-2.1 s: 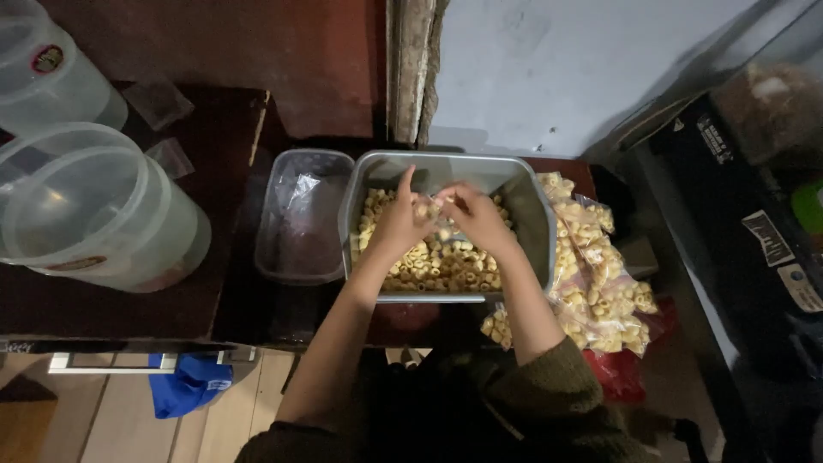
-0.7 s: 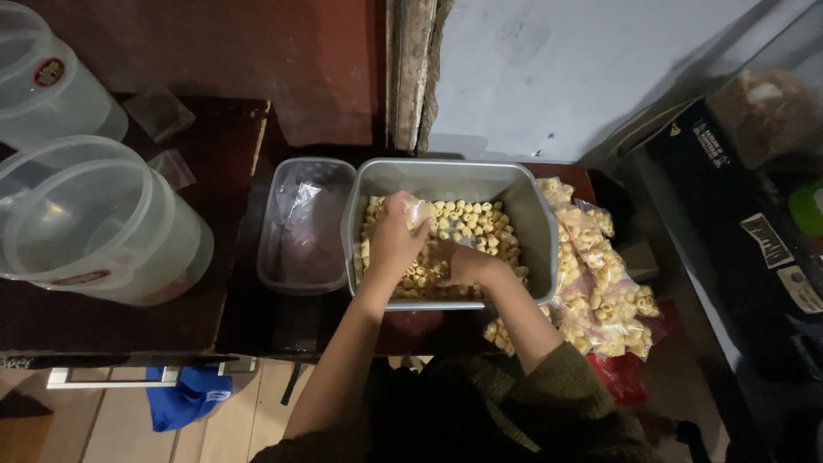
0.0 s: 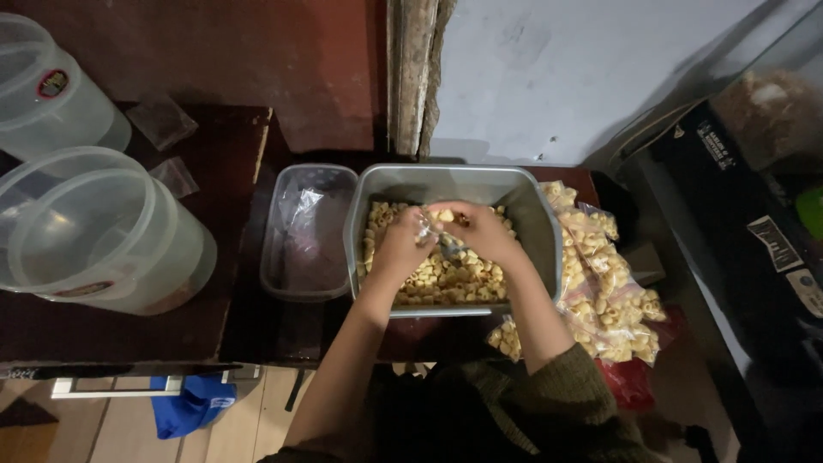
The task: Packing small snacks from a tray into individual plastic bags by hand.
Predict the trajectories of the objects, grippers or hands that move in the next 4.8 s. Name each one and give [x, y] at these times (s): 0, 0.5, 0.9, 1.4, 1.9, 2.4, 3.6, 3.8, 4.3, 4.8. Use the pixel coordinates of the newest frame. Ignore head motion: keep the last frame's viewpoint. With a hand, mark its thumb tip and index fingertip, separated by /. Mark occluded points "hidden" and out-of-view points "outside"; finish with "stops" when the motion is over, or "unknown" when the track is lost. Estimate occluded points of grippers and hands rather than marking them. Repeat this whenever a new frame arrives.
left hand: [438, 240]/[423, 220] [433, 234]/[416, 205] [430, 241]/[421, 202] [428, 244]/[415, 194] [438, 227]/[401, 197] [436, 244]/[411, 216] [429, 238]/[408, 204] [430, 244]/[411, 205] [438, 249]/[417, 204] [438, 229]/[405, 198]
right hand: [439, 221]/[428, 204] [450, 211]/[445, 206] [428, 234]/[418, 224] [432, 218]/[431, 217] [434, 282]/[432, 263] [438, 209]/[433, 199] [447, 232]/[442, 219] [433, 223]/[431, 209] [423, 215]/[423, 207] [451, 219]/[445, 221]

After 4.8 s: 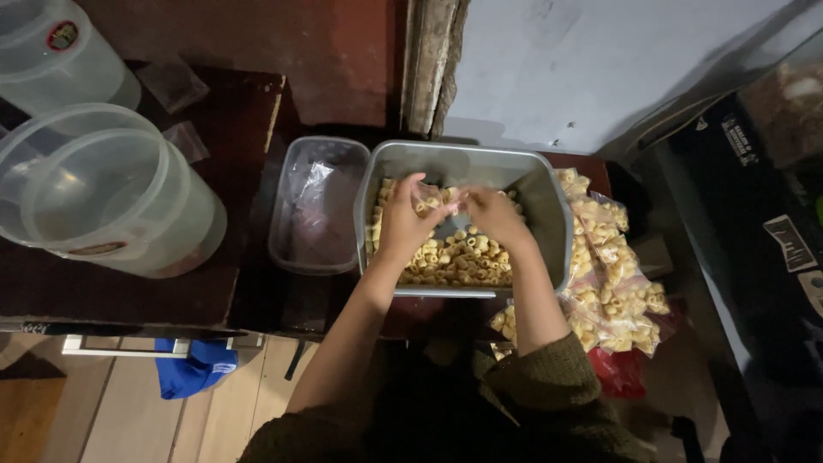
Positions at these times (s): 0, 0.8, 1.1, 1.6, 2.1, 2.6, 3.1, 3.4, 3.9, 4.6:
small clear plastic bag: [435, 202] [435, 210] [437, 203] [441, 202] [431, 205] [436, 221] [439, 215] stops
left hand: [454, 208]/[422, 175] [444, 224]/[430, 182] [444, 220]/[430, 187] [452, 215]/[428, 182] [438, 220]/[429, 180] [441, 201]/[437, 203] [443, 200]/[439, 191] stops
right hand: [467, 199]/[460, 201] [443, 197]/[429, 184] [442, 184]/[458, 180] [452, 182]/[455, 189] [438, 207]/[427, 203] [452, 206]/[453, 198] [455, 199]/[459, 183] [453, 199]/[458, 187] [456, 197]/[461, 190] [461, 199]/[470, 184]

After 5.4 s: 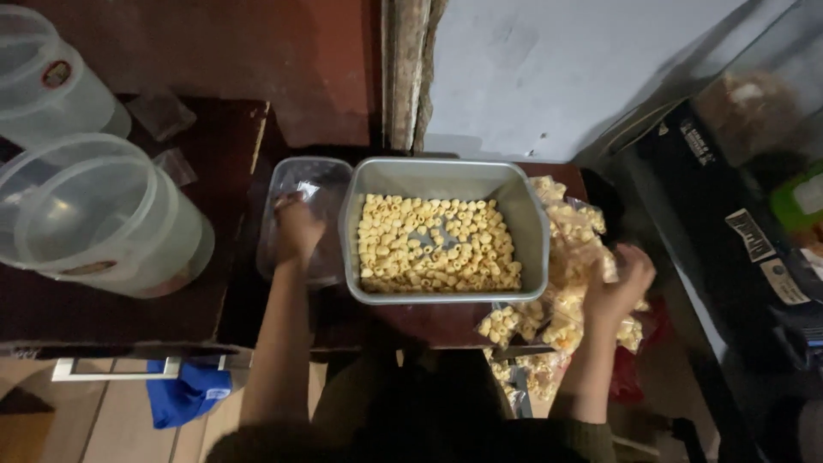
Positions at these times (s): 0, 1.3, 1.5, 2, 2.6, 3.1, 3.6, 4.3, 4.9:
small clear plastic bag: hidden [391, 231] [411, 248] [432, 234] [422, 241] [407, 255] [410, 255] [421, 246] [403, 235]
left hand: [319, 213]/[305, 199] [368, 233]/[349, 200] [393, 243]/[374, 209] [420, 268]/[405, 222] [420, 263]/[416, 246] [415, 261]/[411, 261] [421, 263]/[418, 256] [415, 251]/[405, 232] [409, 233]/[388, 197]
right hand: [594, 255]/[618, 247] [505, 282]/[506, 278] [451, 278]/[452, 273] [426, 270]/[424, 262] [429, 269]/[425, 269] [435, 261]/[439, 262] [423, 273]/[421, 264] [434, 251]/[434, 244] [404, 288]/[411, 269]

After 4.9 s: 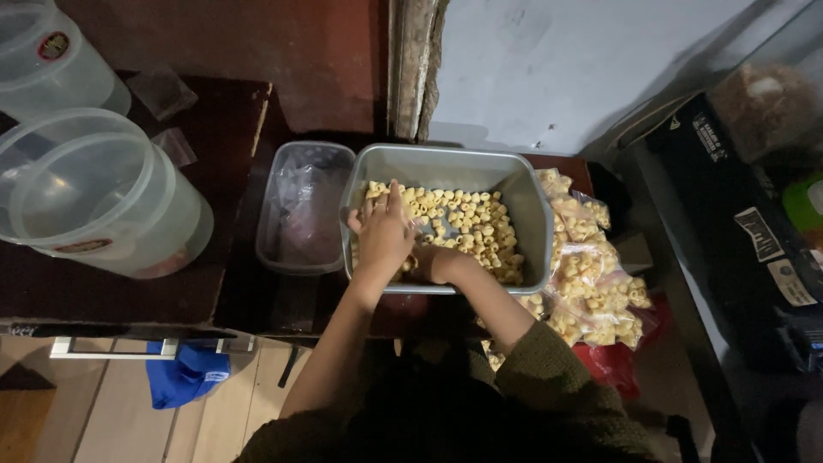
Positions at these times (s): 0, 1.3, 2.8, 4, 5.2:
small clear plastic bag: [409, 224] [420, 211] [436, 206] [428, 206] [406, 205]
left hand: [415, 222]/[395, 185] [430, 208]/[427, 187] [444, 216]/[434, 196] [432, 216]/[425, 193] [426, 190]/[401, 187]
right hand: [408, 277]/[416, 258] [445, 253]/[447, 250] [450, 196]/[443, 188] [450, 192]/[444, 185] [426, 268]/[430, 252]

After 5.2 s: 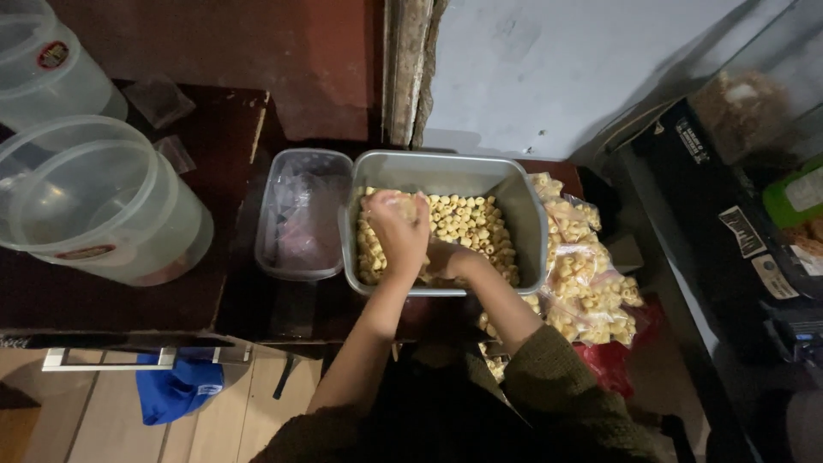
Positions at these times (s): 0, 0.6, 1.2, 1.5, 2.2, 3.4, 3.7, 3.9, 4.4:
small clear plastic bag: [403, 210] [434, 201] [420, 193] [406, 184] [428, 193] [408, 185] [432, 193] stops
left hand: [422, 195]/[398, 192] [440, 215]/[429, 191] [439, 167]/[427, 159] [409, 147]/[404, 158] [432, 200]/[428, 179] [431, 166]/[389, 138] [435, 198]/[427, 145] [444, 197]/[426, 143] [441, 188]/[429, 141]
right hand: [422, 273]/[427, 257] [443, 190]/[441, 176] [426, 246]/[437, 217] [409, 274]/[417, 260] [439, 192]/[438, 167] [424, 240]/[428, 235] [452, 184]/[451, 179] [442, 187]/[445, 177] [451, 193]/[445, 182]

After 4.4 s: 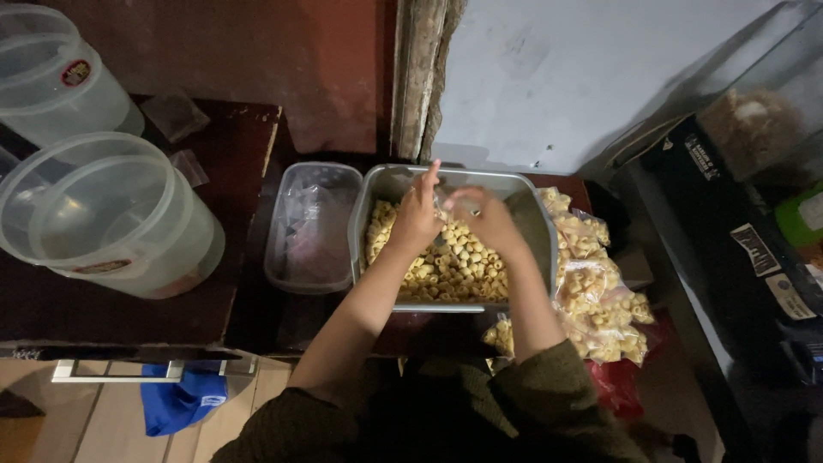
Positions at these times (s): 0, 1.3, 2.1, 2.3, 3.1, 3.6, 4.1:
small clear plastic bag: [440, 210] [453, 214] [480, 248] [501, 272] [612, 312] [614, 321] [612, 323]
left hand: [446, 202]/[435, 155] [444, 200]/[443, 196] [469, 232]/[466, 234] [475, 259]/[476, 264] [306, 257]/[298, 243] [313, 246]/[308, 244] [298, 227]/[313, 245]
right hand: [456, 207]/[450, 196] [467, 199]/[475, 184] [490, 227]/[503, 201] [522, 262]/[532, 240] [605, 305]/[623, 293] [602, 315]/[627, 307] [603, 317]/[625, 308]

